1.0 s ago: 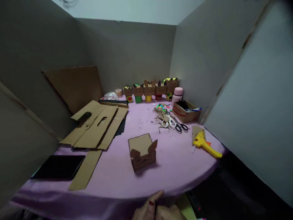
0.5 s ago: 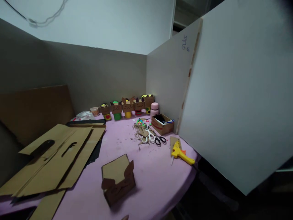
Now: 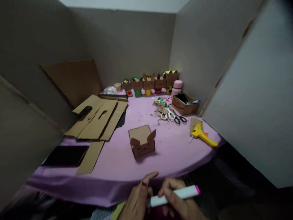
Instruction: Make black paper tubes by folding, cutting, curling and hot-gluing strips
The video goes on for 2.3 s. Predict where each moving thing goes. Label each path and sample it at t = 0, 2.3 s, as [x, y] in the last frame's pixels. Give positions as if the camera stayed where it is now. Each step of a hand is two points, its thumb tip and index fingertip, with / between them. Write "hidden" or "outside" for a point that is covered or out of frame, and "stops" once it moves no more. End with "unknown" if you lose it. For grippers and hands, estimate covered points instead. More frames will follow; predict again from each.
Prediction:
white marker with pink end: [175, 196] [184, 104]
left hand: [145, 184]/[153, 176] [130, 161]/[124, 156]
right hand: [162, 190]/[159, 201] [193, 107]/[197, 106]

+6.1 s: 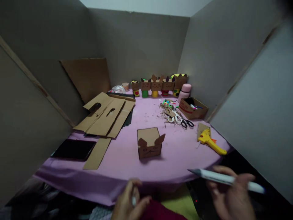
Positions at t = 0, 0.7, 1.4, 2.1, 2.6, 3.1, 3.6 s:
cardboard box with animal face and ears: [150, 144] [148, 145] [150, 148] [154, 157] [165, 187] [154, 149] [152, 150]
white marker with blue end: [225, 179] [189, 179] [192, 186] [201, 185] [214, 213] [207, 210] [201, 208]
small white marker cap: [134, 199] [133, 149] [135, 154] [135, 163] [141, 193] [134, 155] [137, 192]
left hand: [144, 197]/[139, 188] [145, 149]/[140, 134] [148, 158]/[138, 135] [147, 163]/[138, 142] [156, 195]/[144, 164] [148, 160]/[139, 135] [127, 188]/[133, 157]
right hand: [250, 175]/[220, 172] [174, 172]/[171, 170] [176, 176]/[172, 173] [182, 178]/[180, 175] [193, 201]/[190, 196] unknown

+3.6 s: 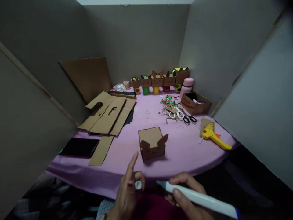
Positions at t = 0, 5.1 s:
white marker with blue end: [201, 199] [190, 94]
right hand: [174, 190]/[171, 188] [192, 97]/[192, 96]

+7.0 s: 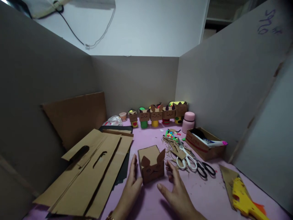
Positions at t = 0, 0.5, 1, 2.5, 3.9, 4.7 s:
cardboard box with animal face and ears: [152, 164] [150, 178] [151, 172] [153, 139] stops
stack of flat cardboard with handle slots: [91, 171] [91, 171] [91, 171] [91, 171] [92, 170] [93, 160]
right hand: [159, 183]/[168, 161] [160, 185]/[165, 152] [158, 179]/[164, 146] [150, 210]/[144, 192] [160, 184]/[156, 176] [154, 199]/[149, 194]

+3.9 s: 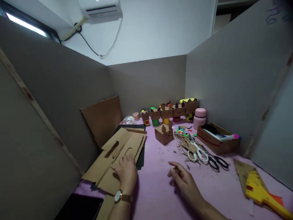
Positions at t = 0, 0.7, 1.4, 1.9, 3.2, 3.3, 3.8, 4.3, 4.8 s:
stack of flat cardboard with handle slots: [117, 156] [118, 149] [117, 149] [118, 134] [118, 149] [118, 149] [116, 150] [115, 152] [114, 153]
left hand: [132, 160]/[132, 156] [132, 149]/[131, 146] [140, 151]/[139, 146] [131, 139]/[131, 135] [140, 160]/[139, 158] [138, 159]/[135, 158] [133, 157]/[133, 163] [132, 169]/[134, 156] [133, 159]/[134, 149]
right hand: [171, 169]/[168, 164] [167, 179]/[162, 176] [166, 187]/[161, 185] [167, 188]/[162, 190] [167, 189]/[163, 193] [167, 188]/[164, 193] [139, 156]/[139, 159] [139, 153]/[140, 152] [138, 154]/[139, 153]

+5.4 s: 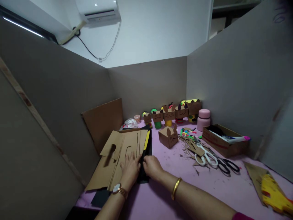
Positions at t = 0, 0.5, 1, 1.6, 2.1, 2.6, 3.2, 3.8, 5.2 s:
stack of flat cardboard with handle slots: [119, 158] [118, 158] [120, 156] [120, 155] [119, 155] [118, 155] [117, 154] [116, 144] [118, 156]
yellow paper sheet: [146, 141] [146, 141] [146, 142] [146, 140] hidden hidden hidden hidden [146, 147]
black paper sheet: [146, 160] [145, 162] [145, 161] [145, 159] [145, 155] [145, 155] [145, 155] hidden [142, 170]
left hand: [137, 164]/[141, 155] [138, 162]/[139, 152] [145, 153]/[143, 146] [145, 155]/[144, 151] [143, 155]/[142, 150] [142, 155]/[140, 150] [141, 150]/[139, 145] [136, 146]/[135, 141] [122, 179]/[129, 166]

